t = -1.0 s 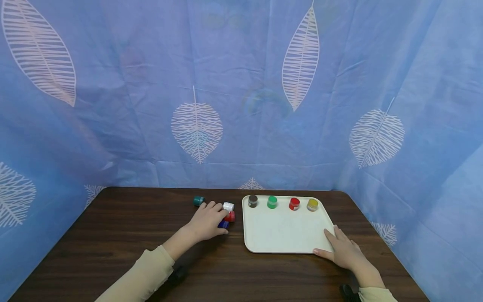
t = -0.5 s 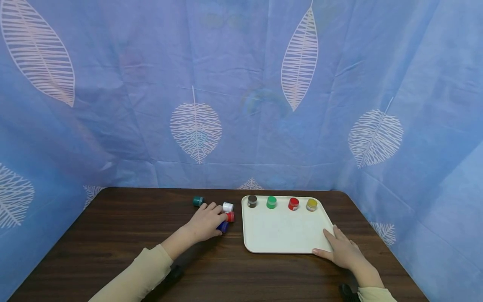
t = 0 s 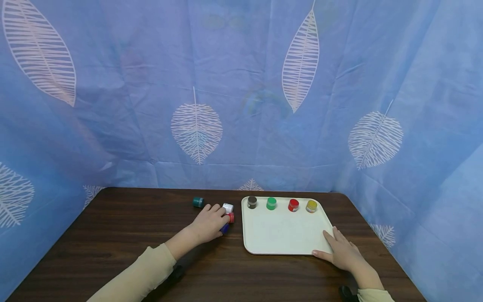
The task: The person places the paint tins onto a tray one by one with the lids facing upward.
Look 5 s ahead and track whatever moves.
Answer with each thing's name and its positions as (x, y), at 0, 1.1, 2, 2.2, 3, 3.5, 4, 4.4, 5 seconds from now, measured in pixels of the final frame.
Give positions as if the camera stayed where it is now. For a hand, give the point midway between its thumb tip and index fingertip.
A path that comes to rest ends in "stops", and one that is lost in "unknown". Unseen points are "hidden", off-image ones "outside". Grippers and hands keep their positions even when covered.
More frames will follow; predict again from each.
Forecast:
blue paint tin: (224, 228) (247, 223) (276, 219) (281, 219) (297, 220) (304, 220) (309, 221) (312, 219) (318, 220)
left hand: (231, 229) (254, 225) (282, 221) (287, 220) (303, 220) (311, 221) (316, 221) (320, 219) (326, 219)

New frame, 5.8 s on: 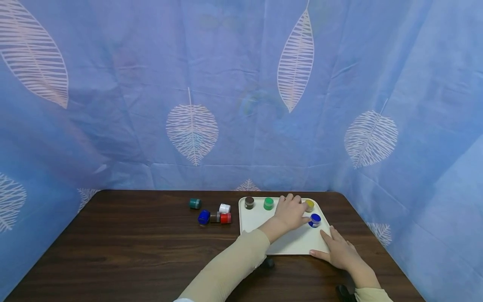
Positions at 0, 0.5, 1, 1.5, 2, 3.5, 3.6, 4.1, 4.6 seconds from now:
red paint tin: (226, 218) (226, 218) (226, 218) hidden hidden (229, 221) (229, 222) (236, 217) (244, 217)
left hand: (316, 215) (304, 215) (281, 220) (263, 219) (247, 217) (235, 221) (236, 222) (243, 218) (251, 218)

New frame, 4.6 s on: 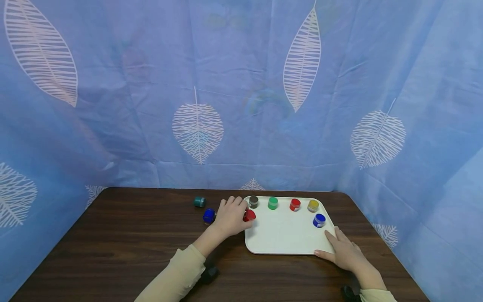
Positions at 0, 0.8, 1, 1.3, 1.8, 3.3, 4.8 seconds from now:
red paint tin: (249, 216) (271, 212) (276, 212) (281, 212) (292, 219) (301, 219) (301, 220)
left hand: (255, 217) (277, 213) (282, 213) (288, 214) (298, 220) (306, 220) (271, 223)

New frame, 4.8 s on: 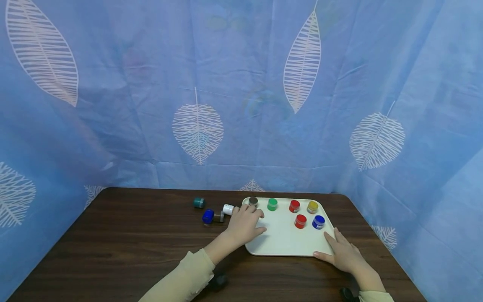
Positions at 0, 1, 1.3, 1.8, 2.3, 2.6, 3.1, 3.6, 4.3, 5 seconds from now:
dark brown paint tin: (218, 216) (221, 216) (221, 216) (221, 217) (221, 217) (224, 217) (235, 215) (247, 210) (266, 210) (276, 213)
left hand: (270, 224) (232, 217) (227, 216) (227, 216) (228, 216) (230, 218) (241, 217) (254, 212) (273, 211) (283, 214)

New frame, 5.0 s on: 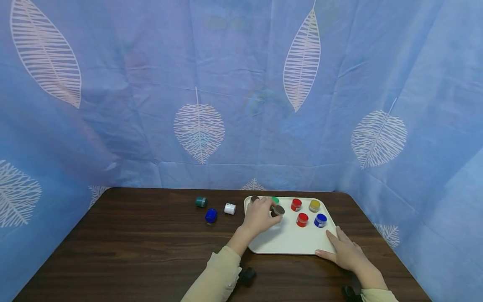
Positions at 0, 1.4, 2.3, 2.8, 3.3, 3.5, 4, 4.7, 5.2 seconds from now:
white paint tin: (230, 209) (230, 209) (230, 209) (230, 209) (230, 209) (230, 209) (231, 210) (233, 210) (239, 203)
left hand: (285, 212) (286, 220) (277, 211) (256, 204) (245, 206) (243, 207) (238, 209) (241, 209) (247, 202)

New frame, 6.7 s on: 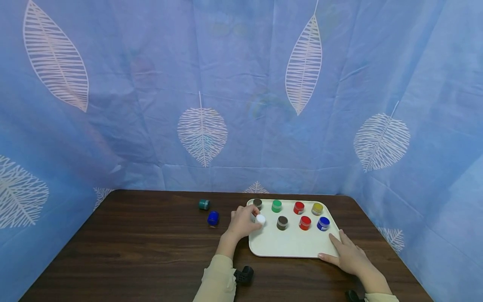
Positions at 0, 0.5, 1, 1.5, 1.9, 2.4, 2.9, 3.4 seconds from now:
left hand: (266, 221) (265, 220) (262, 212) (246, 206) (233, 207) (225, 212) (225, 216) (227, 217)

